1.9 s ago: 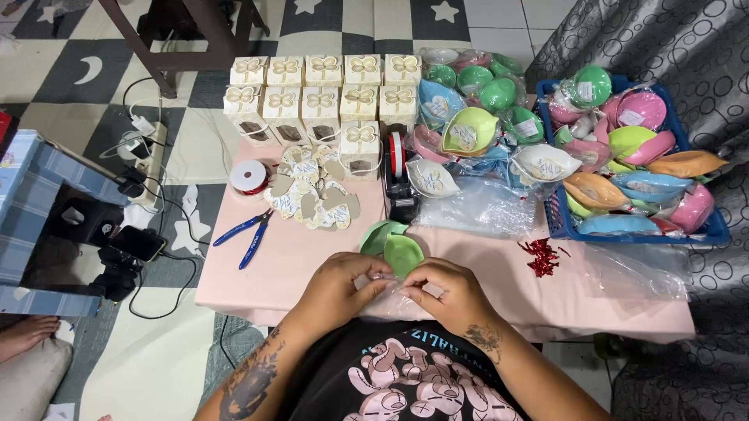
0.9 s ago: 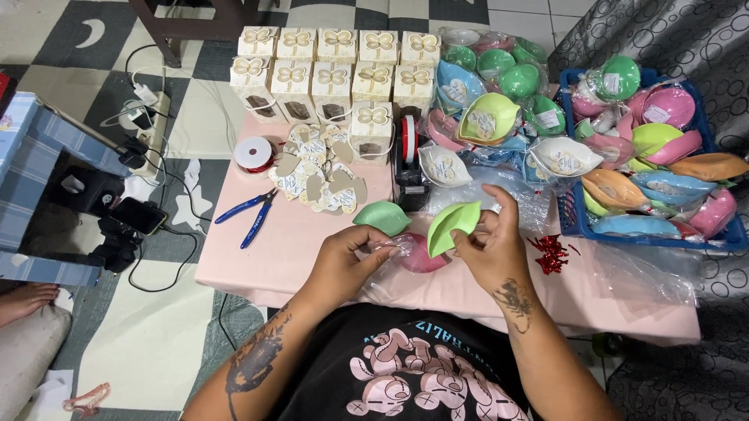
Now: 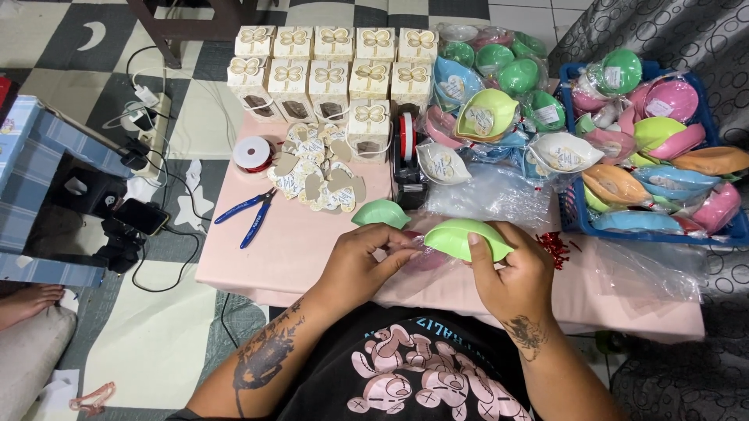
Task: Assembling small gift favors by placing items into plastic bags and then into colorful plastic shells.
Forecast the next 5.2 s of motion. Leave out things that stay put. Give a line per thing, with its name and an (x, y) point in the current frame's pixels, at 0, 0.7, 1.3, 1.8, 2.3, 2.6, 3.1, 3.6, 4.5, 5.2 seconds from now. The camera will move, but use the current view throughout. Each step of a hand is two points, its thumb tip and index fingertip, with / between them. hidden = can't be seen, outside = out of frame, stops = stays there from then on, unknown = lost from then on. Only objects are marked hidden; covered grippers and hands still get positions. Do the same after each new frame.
lime green leaf-shaped dish: (466, 240) (437, 258) (433, 269) (417, 269) (431, 248) (422, 243) (373, 255) (286, 232) (320, 232) (375, 244)
clear plastic bag: (419, 260) (423, 259) (418, 284) (408, 281) (434, 248) (433, 243) (386, 250) (295, 224) (335, 225) (386, 240)
printed paper gift tag: hidden hidden hidden hidden hidden hidden hidden hidden (370, 200) (401, 232)
left hand: (419, 253)/(413, 244) (424, 249)/(424, 235) (426, 244)/(433, 246) (409, 225)/(425, 232) (382, 216)/(406, 209) (399, 237)/(413, 228) (358, 245)/(374, 229) (268, 227)/(295, 221) (295, 217)/(318, 204) (358, 223)/(375, 213)
right hand: (477, 231)/(475, 238) (450, 234)/(445, 242) (448, 237)/(455, 231) (431, 252)/(436, 233) (487, 226)/(490, 226) (468, 239)/(476, 233) (422, 228)/(407, 224) (348, 207)/(349, 189) (382, 202)/(387, 193) (417, 224)/(413, 214)

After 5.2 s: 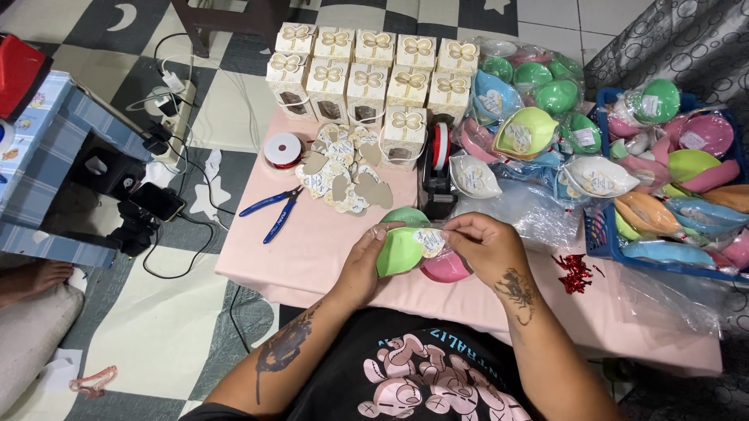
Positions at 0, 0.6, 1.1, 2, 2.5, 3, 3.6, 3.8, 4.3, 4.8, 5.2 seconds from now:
lime green leaf-shaped dish: (400, 251) (402, 249) (411, 263) (424, 276) (428, 275) (419, 292) (411, 305) (411, 307) (410, 304) (406, 307) (407, 309)
clear plastic bag: (412, 248) (415, 246) (425, 258) (431, 264) (432, 263) (429, 275) (431, 293) (431, 295) stops
printed paper gift tag: (429, 242) (402, 253) (411, 266) (426, 281) (429, 279) (418, 292) (410, 310) stops
left hand: (386, 229)/(401, 220) (385, 231)/(398, 220) (404, 252)/(415, 233) (432, 255)/(438, 245) (417, 237)/(427, 243) (422, 255)/(429, 259) (436, 270)/(443, 274) (443, 278)/(446, 281) (430, 278)/(442, 276) (430, 279)/(447, 277) (430, 272)/(443, 278)
right hand: (447, 235)/(443, 225) (441, 239)/(437, 235) (453, 240)/(442, 234) (441, 242)/(446, 218) (454, 243)/(452, 238) (442, 261)/(437, 254) (448, 261)/(433, 251) (439, 274)/(425, 254) (449, 269)/(432, 265) (454, 269)/(440, 268) (457, 272)/(444, 280)

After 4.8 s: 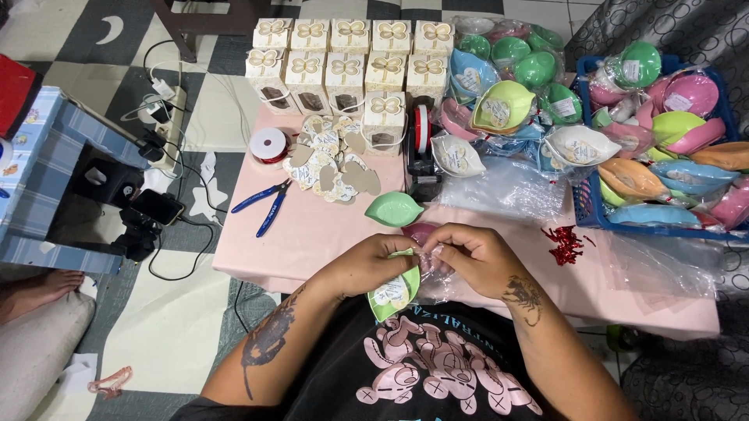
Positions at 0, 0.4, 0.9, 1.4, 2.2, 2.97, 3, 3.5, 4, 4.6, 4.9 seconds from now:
lime green leaf-shaped dish: (393, 288) (394, 289) (394, 285) (391, 283) (390, 279) (395, 280) (395, 280) (395, 285) (400, 278) (406, 269) (406, 255)
clear plastic bag: (419, 277) (419, 277) (420, 277) (419, 276) (416, 261) (420, 262) (420, 262) (420, 267) (419, 264) (422, 258) (423, 257)
printed paper gift tag: (391, 291) (392, 290) (393, 288) (389, 283) (389, 281) (396, 290) (396, 290) (395, 293) (400, 281) (407, 276) hidden
left hand: (415, 259)/(432, 256) (415, 252)/(428, 257) (413, 251)/(428, 256) (421, 245)/(425, 255) (413, 240)/(417, 251) (427, 263)/(428, 251) (428, 265)/(429, 252) (427, 268)/(430, 256) (419, 249)/(421, 234) (415, 243)/(419, 239) (420, 253)/(422, 243)
right hand: (438, 247)/(424, 247) (439, 250)/(428, 258) (441, 248)/(428, 245) (443, 248)/(424, 252) (438, 268)/(431, 268) (437, 259)/(439, 220) (434, 261)/(434, 214) (436, 253)/(425, 242) (446, 245)/(428, 242) (438, 246)/(427, 232) (436, 244)/(427, 236)

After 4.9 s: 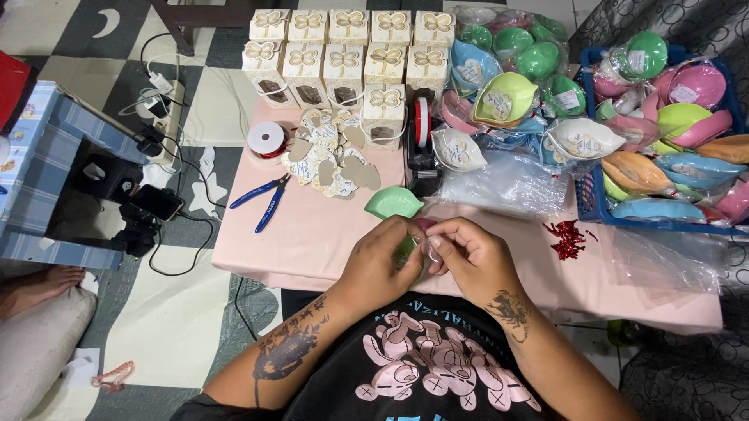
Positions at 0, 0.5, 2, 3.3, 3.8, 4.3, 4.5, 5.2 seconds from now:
lime green leaf-shaped dish: (406, 251) (411, 257) (412, 268) (413, 261) (419, 259) (422, 252) (422, 256) (421, 268)
left hand: (421, 249)/(422, 239) (430, 257)/(427, 240) (424, 277)/(428, 260) (413, 241)/(418, 232) (425, 261)/(428, 226) (433, 255)/(429, 228) (431, 261)/(426, 241) (429, 280)/(424, 250)
right hand: (436, 240)/(428, 231) (440, 236)/(434, 231) (437, 252)/(427, 253) (434, 276)/(439, 229) (437, 255)/(433, 243) (454, 249)/(449, 230) (455, 245)/(446, 232) (447, 246)/(428, 244)

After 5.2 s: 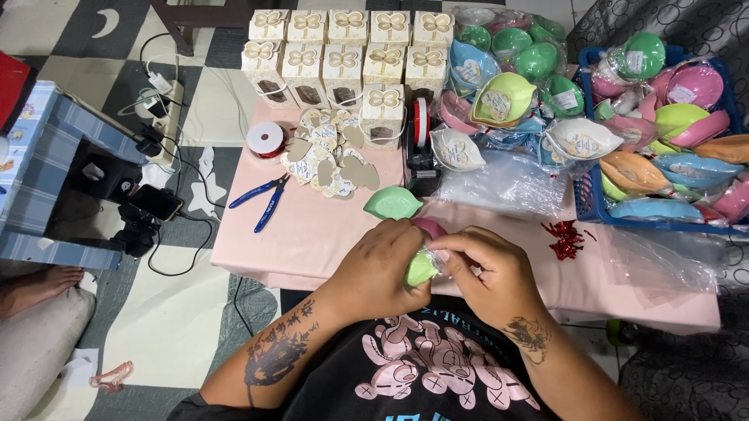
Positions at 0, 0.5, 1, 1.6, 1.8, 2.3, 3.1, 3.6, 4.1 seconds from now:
clear plastic bag: (431, 262) (426, 262) (421, 265) (421, 255) (423, 256) (429, 277) stops
left hand: (428, 280)/(424, 249) (424, 283)/(419, 253) (419, 291)/(421, 267) (419, 272)/(421, 244) (425, 263)/(415, 236) (428, 278)/(409, 258) (434, 263)/(416, 247) (428, 250)/(418, 246) (428, 248)/(419, 254)
right hand: (446, 246)/(427, 243) (446, 261)/(429, 248) (434, 270)/(426, 264) (449, 262)/(433, 243) (449, 265)/(439, 255) (440, 279)/(441, 285) (429, 279)/(428, 266) (432, 277)/(432, 264) (433, 277)/(446, 273)

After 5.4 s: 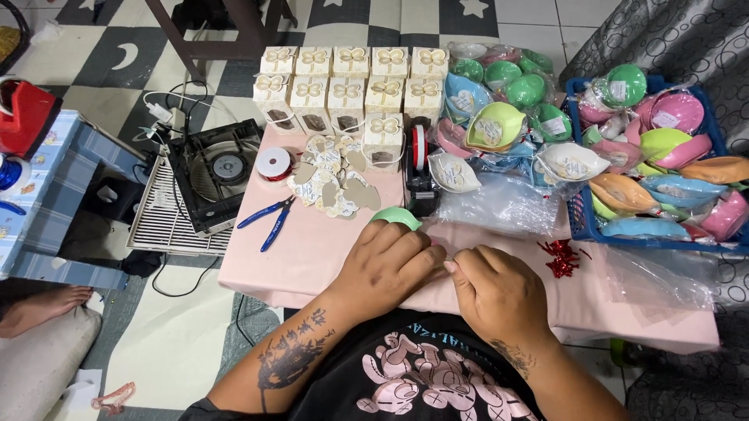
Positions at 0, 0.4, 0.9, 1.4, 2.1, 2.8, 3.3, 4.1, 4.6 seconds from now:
lime green leaf-shaped dish: hidden (443, 252) (431, 277) (425, 270) (424, 269) (425, 264) (426, 259) (427, 256) (441, 243)
clear plastic bag: (447, 265) (452, 255) (433, 279) (435, 272) (443, 269) (448, 265) (434, 262) (440, 261) (444, 247)
left hand: (436, 251)/(439, 248) (446, 279)/(454, 254) (436, 304)/(454, 257) (433, 288)/(440, 258) (440, 276)/(434, 259) (447, 264)/(437, 258) (437, 272)/(441, 237) (445, 270)/(441, 248) (442, 301)/(443, 272)
right hand: (452, 261)/(464, 274) (468, 258)/(463, 268) (458, 275)/(452, 278) (458, 265)/(453, 274) (446, 269)/(443, 247) (460, 258)/(454, 264) (460, 263)/(455, 263) (463, 255)/(455, 254) (480, 252)/(470, 249)

